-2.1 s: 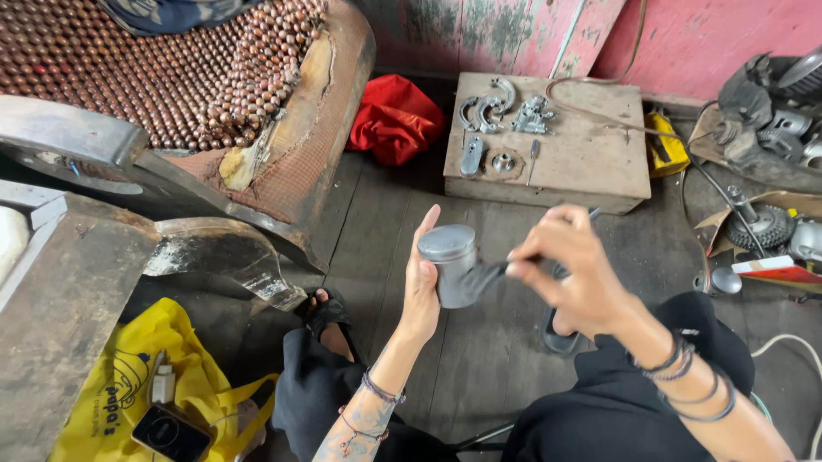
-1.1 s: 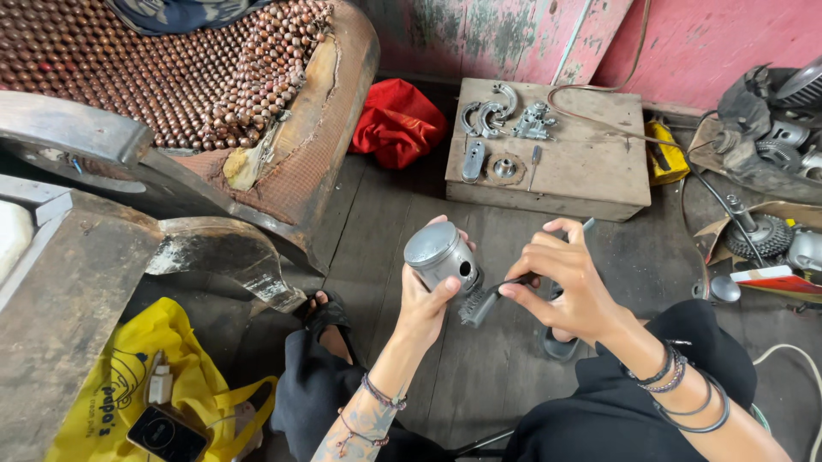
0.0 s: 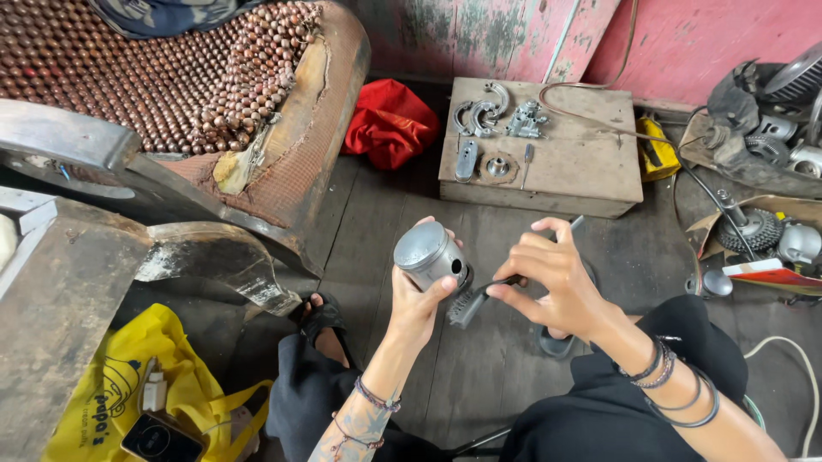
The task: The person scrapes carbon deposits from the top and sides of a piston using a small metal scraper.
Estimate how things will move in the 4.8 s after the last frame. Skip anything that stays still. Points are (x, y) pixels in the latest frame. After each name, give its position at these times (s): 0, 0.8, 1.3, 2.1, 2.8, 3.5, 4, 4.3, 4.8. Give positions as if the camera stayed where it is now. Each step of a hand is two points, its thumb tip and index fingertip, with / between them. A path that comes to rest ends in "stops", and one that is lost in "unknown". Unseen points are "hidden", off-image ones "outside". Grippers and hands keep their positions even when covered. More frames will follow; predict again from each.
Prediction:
silver metal piston: (432, 258) (431, 259) (433, 259) (434, 257) (433, 258) (443, 257) stops
small dark scraper brush: (496, 285) (505, 275) (508, 262) (506, 268) (505, 268) (505, 275) (508, 264) (508, 267) (511, 261)
left hand: (458, 281)/(430, 220) (455, 283)/(431, 221) (457, 283)/(433, 222) (460, 281)/(436, 221) (452, 280)/(437, 222) (434, 260)/(436, 222) (440, 269)/(449, 221) (440, 269)/(446, 220) (434, 266)/(448, 218)
right hand: (486, 288)/(500, 287) (490, 275)/(504, 275) (502, 261)/(516, 261) (498, 267)/(511, 266) (503, 265)/(515, 262) (492, 277)/(505, 278) (507, 260)/(518, 262) (504, 270)/(514, 269) (508, 260)/(519, 260)

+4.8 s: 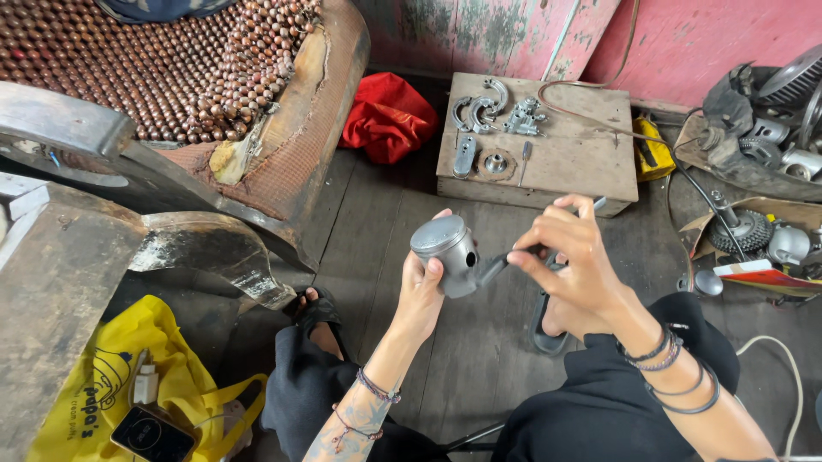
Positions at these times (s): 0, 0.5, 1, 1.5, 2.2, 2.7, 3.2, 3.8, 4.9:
silver metal piston: (446, 254) (446, 264) (458, 275) stops
small dark scraper brush: (511, 255) (508, 261) (510, 278) (513, 280) (513, 272) (510, 278) (508, 281) (504, 280) (518, 255)
left hand: (435, 260)/(448, 213) (424, 265)/(455, 218) (444, 251)/(476, 232) (451, 247)/(485, 252) (446, 245)/(481, 240) (449, 249)/(482, 241) (457, 252)/(479, 236) (468, 259)/(455, 231) (468, 256)/(457, 228)
right hand: (508, 255)/(519, 255) (507, 257)/(517, 259) (504, 277)/(517, 276) (501, 287)/(517, 280) (507, 276)/(517, 267) (502, 285)/(517, 275) (498, 288)/(515, 280) (494, 285)/(510, 277) (513, 258)/(525, 253)

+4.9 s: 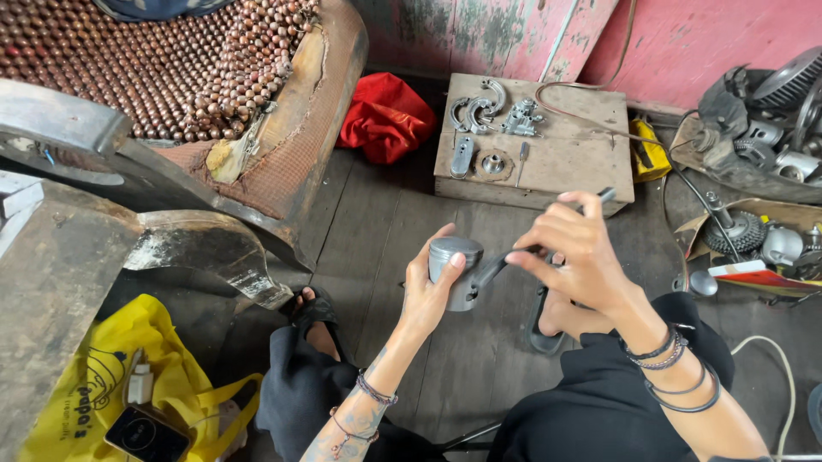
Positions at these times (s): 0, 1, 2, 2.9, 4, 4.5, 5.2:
silver metal piston: (457, 271) (458, 280) (462, 289) (459, 277) (459, 277) (456, 276) (460, 269)
small dark scraper brush: (512, 254) (510, 261) (513, 266) (516, 241) (519, 247) (516, 246) (520, 236)
left hand: (463, 255)/(453, 228) (441, 268)/(456, 219) (434, 273)/(465, 224) (449, 274)/(451, 215) (454, 274)/(446, 213) (453, 276)/(441, 213) (476, 295)/(434, 204)
right hand: (507, 258)/(520, 252) (504, 262)/(512, 259) (510, 268)/(511, 268) (515, 242)/(521, 246) (515, 249)/(523, 251) (512, 247)/(520, 247) (517, 240)/(523, 238)

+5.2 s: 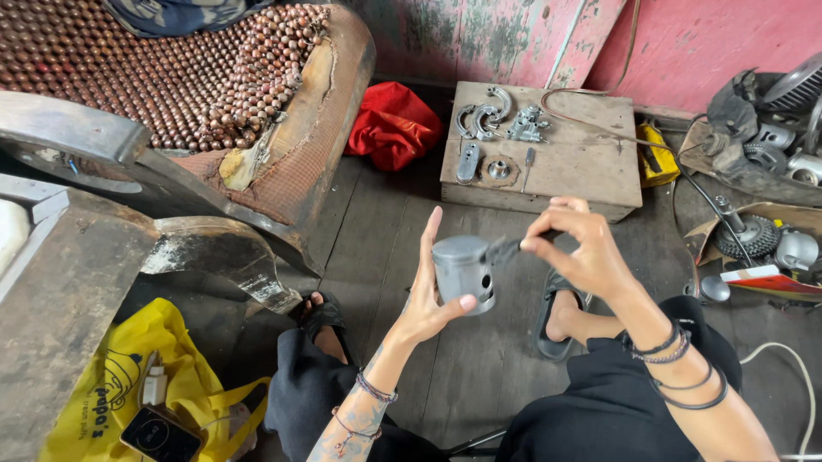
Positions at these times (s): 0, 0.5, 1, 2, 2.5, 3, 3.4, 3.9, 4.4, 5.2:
small dark scraper brush: (523, 241) (523, 247) (516, 260) (518, 247) (510, 256) (516, 259) (522, 242) (517, 241) (512, 261) (511, 255)
left hand: (478, 299)/(438, 210) (489, 293)/(421, 210) (491, 308)/(457, 221) (488, 290)/(443, 216) (493, 301)/(477, 234) (486, 308)/(458, 223) (492, 303)/(449, 221) (493, 293)/(444, 219) (488, 300)/(474, 240) (487, 304)/(449, 223)
right hand: (520, 245)/(526, 243) (519, 247)/(526, 247) (509, 264)/(518, 262) (518, 247)/(528, 248) (503, 260)/(510, 256) (512, 259)/(518, 260) (519, 242)/(525, 241) (518, 241)/(522, 245) (496, 278)/(498, 275) (508, 261)/(514, 258)

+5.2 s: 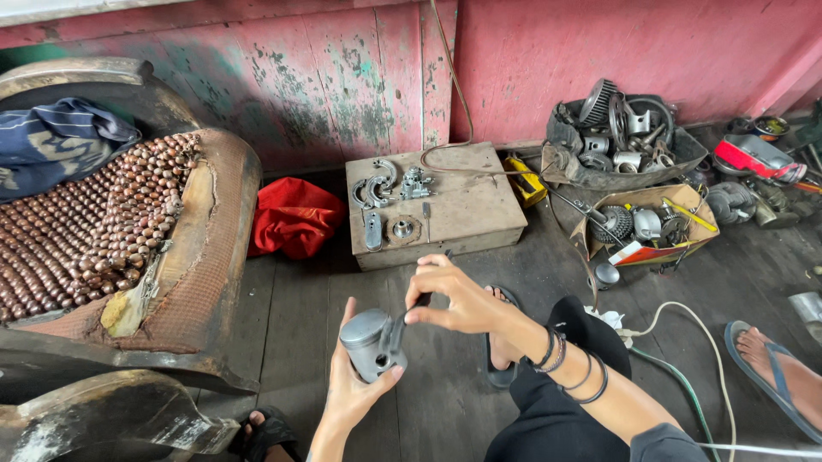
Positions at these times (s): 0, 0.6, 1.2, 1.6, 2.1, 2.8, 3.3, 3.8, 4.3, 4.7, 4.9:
silver metal piston: (371, 345) (368, 345) (370, 309) (358, 328) (350, 318) (357, 316) (358, 321) (354, 334) (361, 337) stops
small dark scraper brush: (407, 313) (405, 309) (414, 280) (392, 295) (390, 283) (398, 292) (408, 283) (407, 318) (410, 306) (412, 289) (409, 314)
left hand: (401, 367)/(350, 300) (399, 370)/(346, 297) (372, 322)/(358, 277) (360, 328)/(366, 296) (320, 321)/(342, 284) (329, 315)/(348, 278) (335, 318)/(351, 282) (334, 331)/(354, 288) (343, 334)/(377, 301) (345, 337)/(370, 294) (350, 337)/(379, 303)
right hand: (404, 320)/(413, 315) (403, 314)/(411, 310) (411, 284)/(415, 290) (388, 300)/(395, 302) (384, 284)/(395, 286) (395, 293)/(406, 296) (407, 285)/(413, 285) (399, 324)/(408, 316) (405, 313)/(411, 307) (409, 295)/(415, 289) (402, 321)/(412, 314)

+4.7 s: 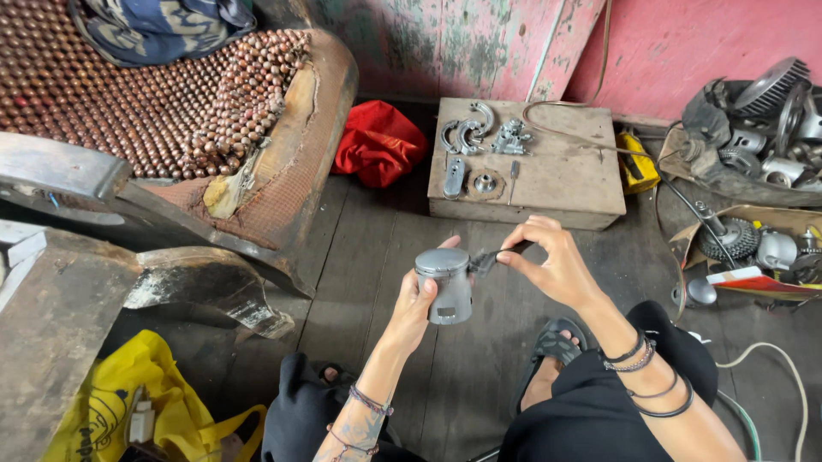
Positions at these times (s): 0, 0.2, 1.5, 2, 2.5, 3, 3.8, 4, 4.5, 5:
small dark scraper brush: (502, 252) (495, 276) (497, 255) (493, 271) (497, 275) (500, 267) (498, 261) (497, 257) (498, 278) (499, 274)
left hand: (432, 281)/(459, 244) (437, 283)/(467, 257) (431, 287)/(457, 241) (428, 283)/(457, 249) (432, 288)/(451, 242) (429, 282)/(450, 239) (432, 286)/(433, 229) stops
right hand: (498, 257)/(506, 252) (486, 281)/(498, 277) (496, 256)/(499, 261) (491, 274)/(495, 276) (489, 280)/(498, 279) (498, 269)/(507, 273) (495, 261)/(500, 268) (491, 258)/(496, 266) (492, 275)/(502, 285) (490, 279)/(502, 283)

